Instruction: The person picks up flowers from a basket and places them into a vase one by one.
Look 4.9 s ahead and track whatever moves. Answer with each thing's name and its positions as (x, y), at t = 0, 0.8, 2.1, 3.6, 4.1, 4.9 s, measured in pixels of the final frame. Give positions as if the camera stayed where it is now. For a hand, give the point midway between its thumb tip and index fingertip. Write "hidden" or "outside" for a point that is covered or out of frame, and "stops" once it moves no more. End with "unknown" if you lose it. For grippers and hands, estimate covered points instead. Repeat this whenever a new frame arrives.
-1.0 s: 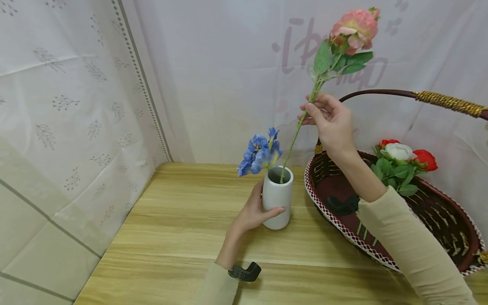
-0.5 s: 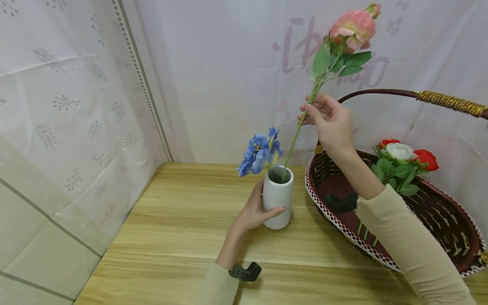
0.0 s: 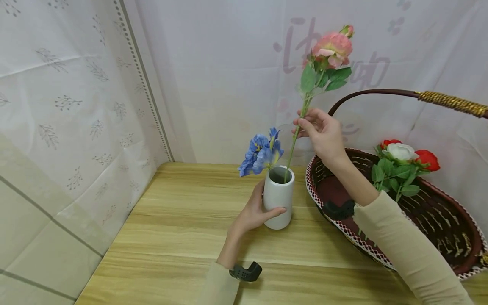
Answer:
pink flower sprig: (316, 85) (298, 101) (272, 117) (261, 121) stops
right hand: (293, 118) (280, 131) (267, 153) (268, 153) (272, 154) (281, 157)

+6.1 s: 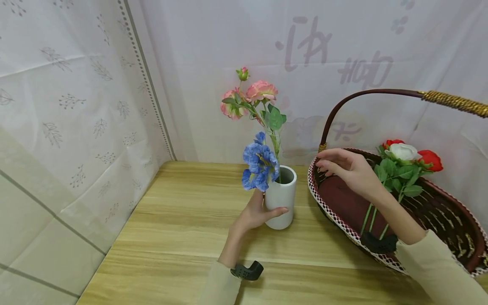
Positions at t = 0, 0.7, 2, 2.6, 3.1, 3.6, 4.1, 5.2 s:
right hand: (316, 161) (350, 156) (400, 153) (394, 163) (384, 169) (386, 174) (383, 180) (382, 180)

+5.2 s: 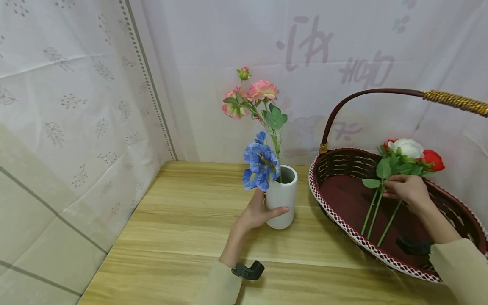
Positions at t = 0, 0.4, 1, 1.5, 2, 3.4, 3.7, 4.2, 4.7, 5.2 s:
white rose: (390, 171) (393, 166) (405, 158) (408, 150) (408, 144) (364, 150) (360, 148) (352, 135) (352, 125) (359, 119)
right hand: (383, 180) (386, 175) (395, 165) (398, 158) (396, 153) (355, 164) (351, 162) (344, 150) (344, 138) (350, 125)

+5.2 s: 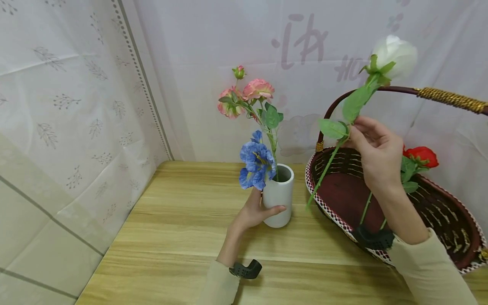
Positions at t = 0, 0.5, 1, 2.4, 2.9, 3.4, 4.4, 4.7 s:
white rose: (354, 117) (360, 113) (361, 111) (321, 126) (309, 130) (302, 135) (292, 138) (291, 139)
right hand: (345, 123) (350, 116) (348, 114) (307, 137) (296, 146) (289, 153) (280, 162) (280, 165)

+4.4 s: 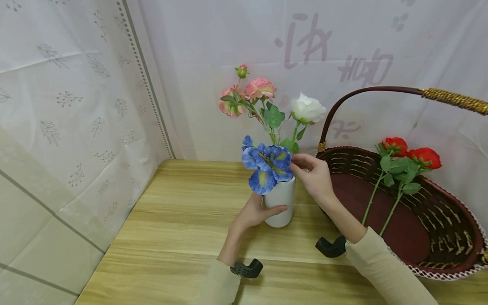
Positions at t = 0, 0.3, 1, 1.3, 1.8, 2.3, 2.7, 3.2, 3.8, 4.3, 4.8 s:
right hand: (283, 162) (283, 164) (285, 167) (286, 167) (288, 166) (293, 167) (302, 168) (321, 165) (343, 161) (361, 155) (375, 152)

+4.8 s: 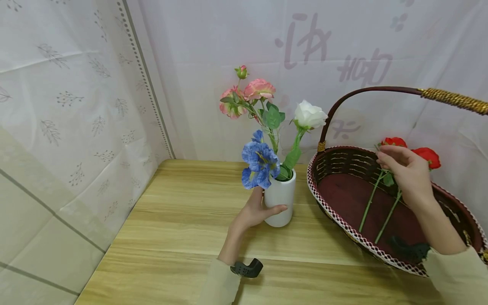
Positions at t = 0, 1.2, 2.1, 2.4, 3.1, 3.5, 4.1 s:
red rose: (392, 143) (392, 143) (388, 164) (388, 164) (386, 162) (387, 158) (391, 153)
right hand: (375, 151) (383, 168) (378, 177) (377, 178) (377, 176) (375, 173) (379, 163)

